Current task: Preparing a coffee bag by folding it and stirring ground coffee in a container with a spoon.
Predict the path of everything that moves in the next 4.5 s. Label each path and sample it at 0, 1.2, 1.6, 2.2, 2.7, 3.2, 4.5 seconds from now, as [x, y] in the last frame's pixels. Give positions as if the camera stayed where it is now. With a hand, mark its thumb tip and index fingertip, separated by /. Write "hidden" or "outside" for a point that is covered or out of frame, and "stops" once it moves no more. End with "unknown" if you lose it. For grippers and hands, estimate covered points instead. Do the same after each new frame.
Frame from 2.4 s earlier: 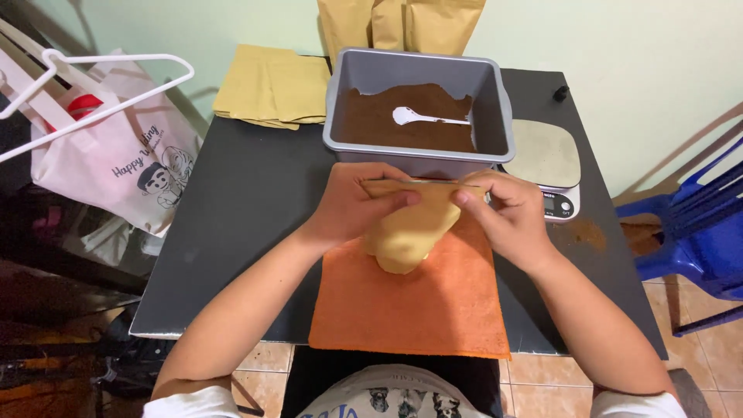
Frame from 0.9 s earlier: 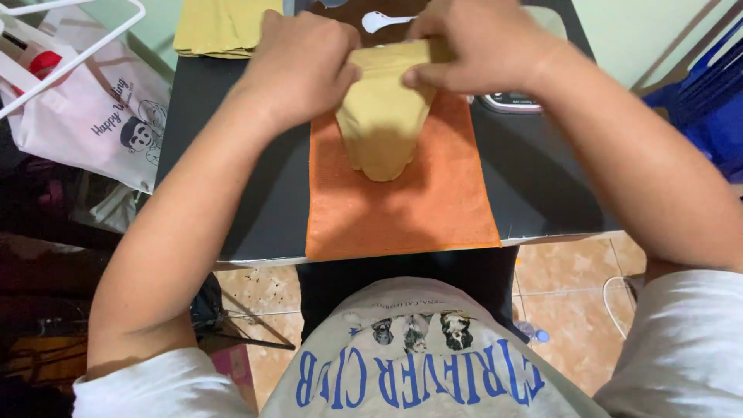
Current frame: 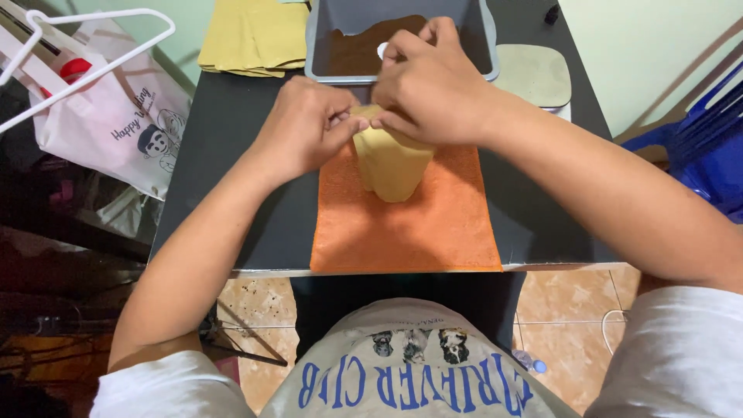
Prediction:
filled kraft paper coffee pouch: [392, 153] outside outside stops
gray plastic tub of ground coffee: [389, 37] [399, 19] [407, 34] [413, 113] [401, 114] [399, 119] [389, 125]
white plastic spoon: [383, 51] [383, 51] [383, 51] [383, 51] [412, 138] [363, 140] [424, 139]
left hand: [365, 118]/[324, 129] [364, 67]/[358, 66] [356, 80]/[348, 77] [315, 168]/[333, 178] [290, 121]/[327, 101] [283, 138]/[318, 97] [284, 141]/[320, 100]
right hand: [375, 114]/[398, 108] outside [477, 2]/outside [502, 107]/[514, 64] [466, 137]/[445, 125] [365, 116]/[368, 123] [414, 94]/[419, 108]

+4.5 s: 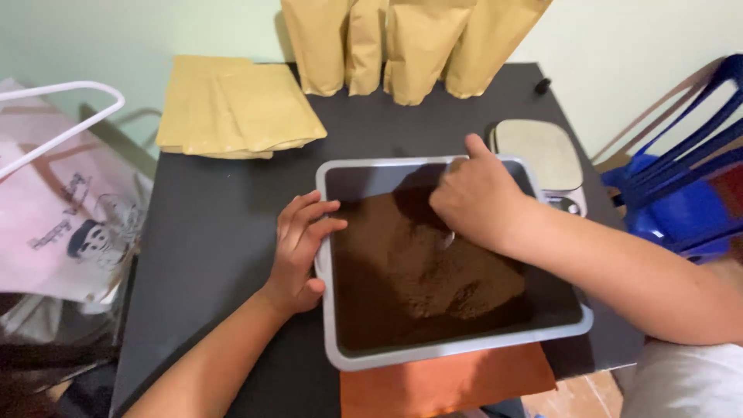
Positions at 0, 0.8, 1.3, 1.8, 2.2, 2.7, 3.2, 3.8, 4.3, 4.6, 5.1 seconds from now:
white plastic spoon: [449, 238] [370, 197] [378, 173] [375, 171] [375, 172] [372, 172] [371, 175] [378, 176] [373, 197] [387, 218] [412, 233]
left hand: [318, 298]/[345, 221] [318, 298]/[348, 220] [317, 291]/[349, 224] [318, 329]/[353, 246] [318, 330]/[352, 247] [319, 328]/[351, 246] [317, 326]/[350, 243] [314, 327]/[348, 243] [317, 334]/[353, 242] stops
right hand: [447, 201]/[452, 215] [392, 185]/[396, 190] [407, 160]/[396, 160] [409, 160]/[395, 161] [409, 162]/[397, 161] [413, 161]/[393, 162] [413, 161]/[389, 164] [431, 156]/[393, 165] [402, 179]/[389, 182] [403, 203]/[391, 202] [419, 223]/[431, 218]

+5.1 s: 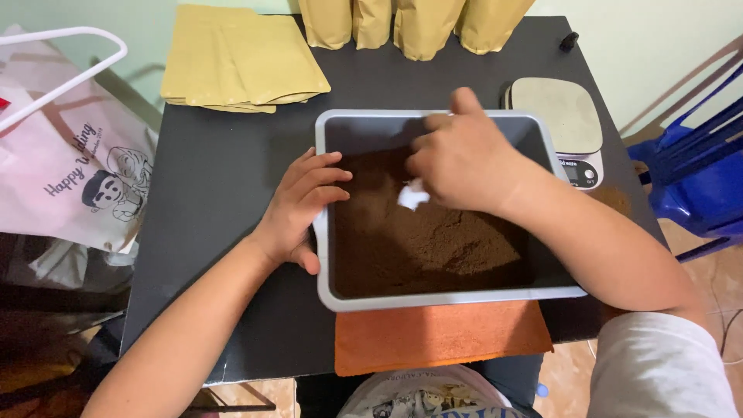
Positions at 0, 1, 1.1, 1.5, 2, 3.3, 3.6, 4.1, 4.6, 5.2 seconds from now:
white plastic spoon: [413, 193] [367, 196] [371, 192] [452, 143] [510, 208] [510, 145] [478, 160] [517, 199] [510, 158] [472, 140]
right hand: [419, 180]/[432, 175] [387, 172]/[388, 185] [391, 167]/[394, 179] [480, 123]/[493, 133] [512, 199]/[513, 199] [535, 138]/[526, 145] [504, 154]/[506, 153] [526, 182]/[540, 185] [536, 149]/[535, 151] [500, 136]/[500, 137]

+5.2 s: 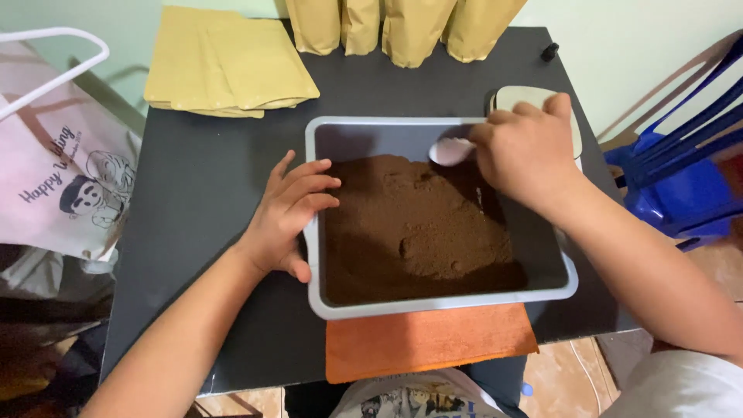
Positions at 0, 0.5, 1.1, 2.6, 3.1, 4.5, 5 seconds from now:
white plastic spoon: [457, 149] [449, 172] [408, 157] [378, 161] [378, 162] [365, 150] [379, 167]
left hand: [304, 293]/[335, 208] [302, 292]/[336, 206] [301, 293]/[337, 207] [306, 235]/[325, 162] [307, 235]/[326, 165] [302, 302]/[354, 216] [304, 303]/[352, 217]
right hand: [484, 145]/[484, 146] [465, 172]/[460, 174] [422, 154]/[426, 152] [406, 141]/[386, 147] [405, 141]/[387, 148] [403, 138]/[394, 139] [404, 151]/[408, 154]

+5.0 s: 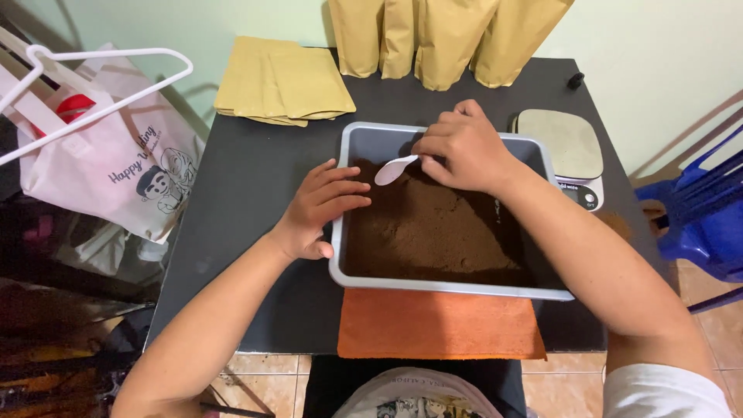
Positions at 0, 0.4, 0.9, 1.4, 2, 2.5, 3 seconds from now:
white plastic spoon: [399, 166] [419, 156] [443, 162] [446, 149] [412, 160] [383, 152] [368, 154]
right hand: [421, 153]/[425, 157] [447, 143]/[448, 143] [465, 153]/[459, 153] [468, 140]/[465, 141] [432, 159]/[435, 152] [399, 142]/[401, 144] [384, 143]/[389, 150]

